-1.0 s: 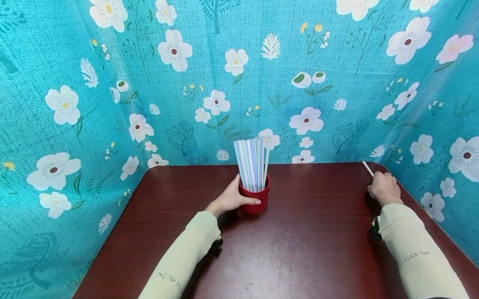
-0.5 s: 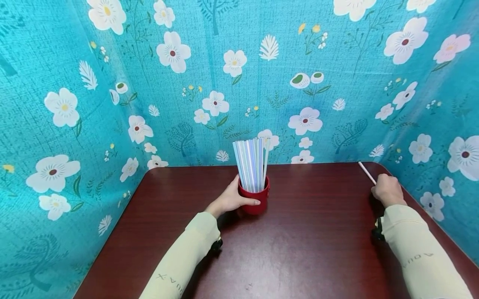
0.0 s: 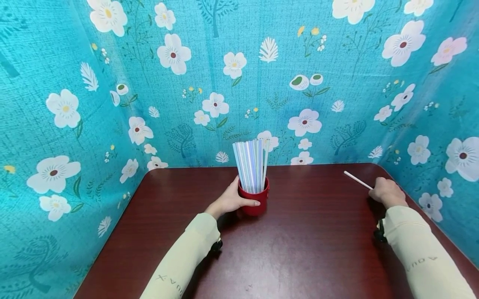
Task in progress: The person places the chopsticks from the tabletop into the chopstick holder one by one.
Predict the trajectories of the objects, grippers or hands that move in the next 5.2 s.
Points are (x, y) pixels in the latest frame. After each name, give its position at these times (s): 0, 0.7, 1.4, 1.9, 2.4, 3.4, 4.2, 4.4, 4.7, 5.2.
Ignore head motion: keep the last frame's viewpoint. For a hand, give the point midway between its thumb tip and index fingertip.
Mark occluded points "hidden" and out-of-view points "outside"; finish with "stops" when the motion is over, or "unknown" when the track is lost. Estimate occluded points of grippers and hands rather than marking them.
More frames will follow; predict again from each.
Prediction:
white straw-like chopstick: (367, 186) (350, 181) (346, 199) (343, 201) (331, 188) (291, 148) (269, 163) (266, 167) (265, 168) hidden
right hand: (379, 193) (354, 187) (342, 188) (341, 186) (331, 170) (306, 128) (276, 149) (272, 154) (270, 157) unknown

